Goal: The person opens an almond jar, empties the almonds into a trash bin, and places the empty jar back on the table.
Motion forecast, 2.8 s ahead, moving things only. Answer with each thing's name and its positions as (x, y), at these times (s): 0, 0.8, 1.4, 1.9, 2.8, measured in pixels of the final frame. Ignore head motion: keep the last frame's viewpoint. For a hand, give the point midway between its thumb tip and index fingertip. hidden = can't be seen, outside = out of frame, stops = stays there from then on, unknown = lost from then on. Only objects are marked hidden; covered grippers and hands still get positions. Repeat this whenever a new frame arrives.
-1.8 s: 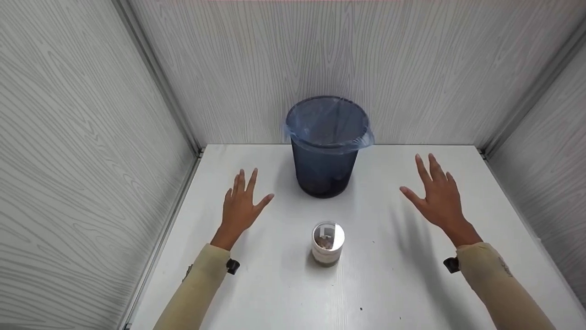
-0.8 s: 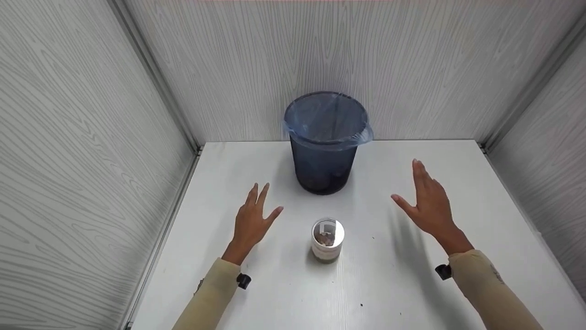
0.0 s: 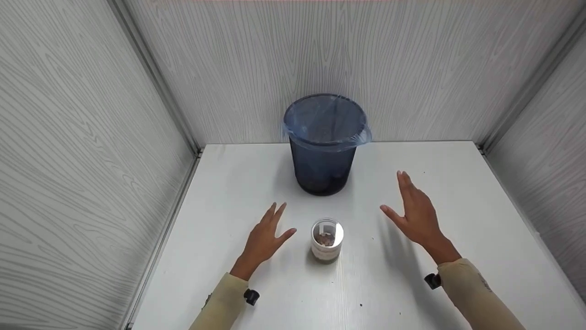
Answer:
left hand: (286, 212) (304, 226) (313, 230) (320, 232) (325, 229)
right hand: (387, 187) (376, 193) (372, 196) (370, 197) (368, 199)

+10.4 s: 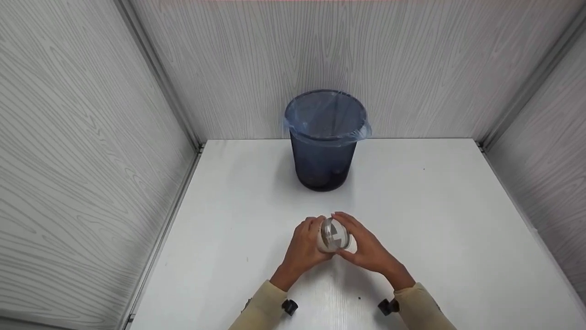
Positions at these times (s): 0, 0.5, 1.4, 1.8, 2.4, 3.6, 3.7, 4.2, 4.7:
clear almond jar with white label: (330, 236) (330, 235) (328, 231) (329, 231) (329, 230) (325, 209) stops
clear plastic jar lid: (337, 233) (337, 232) (336, 228) (337, 225) (337, 226) (332, 205) stops
right hand: (332, 228) (331, 229) (329, 222) (329, 220) (330, 221) (329, 199) (329, 197) (328, 198) (329, 203)

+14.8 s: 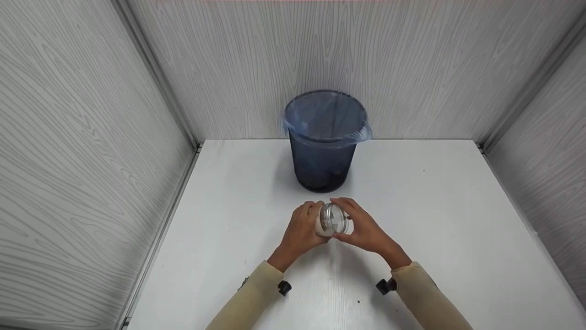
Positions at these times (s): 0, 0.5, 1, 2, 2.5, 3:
clear plastic jar lid: (337, 218) (338, 218) (341, 219) (345, 223) (346, 225) (348, 226)
right hand: (328, 213) (328, 212) (333, 214) (337, 217) (339, 218) (340, 220)

